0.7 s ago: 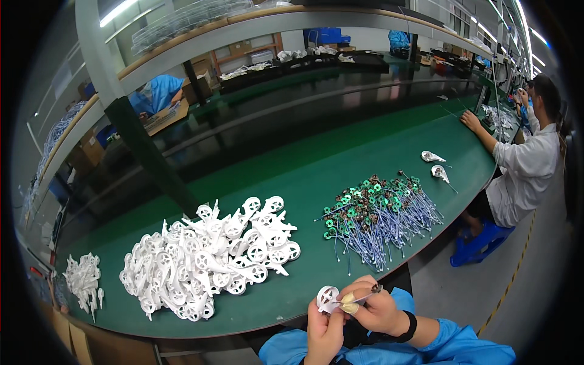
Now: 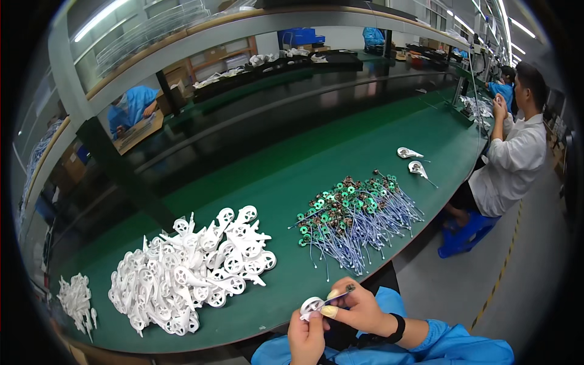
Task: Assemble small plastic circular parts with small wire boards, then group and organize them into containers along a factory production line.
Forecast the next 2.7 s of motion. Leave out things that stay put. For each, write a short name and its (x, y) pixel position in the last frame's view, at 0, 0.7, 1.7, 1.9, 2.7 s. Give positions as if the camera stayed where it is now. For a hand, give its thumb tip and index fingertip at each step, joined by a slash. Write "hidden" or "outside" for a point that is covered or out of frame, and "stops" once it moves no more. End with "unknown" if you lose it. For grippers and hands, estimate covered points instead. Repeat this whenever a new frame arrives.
small round circuit board with wire: (349, 288) (330, 311) (321, 310) (320, 311) (317, 306)
left hand: (316, 313)/(318, 307) (310, 322)/(307, 303) (316, 322)/(315, 303) (317, 321)/(316, 303) (300, 314)/(327, 320)
right hand: (329, 311)/(327, 294) (332, 317)/(330, 305) (328, 315)/(326, 305) (328, 315)/(326, 305) (340, 303)/(334, 291)

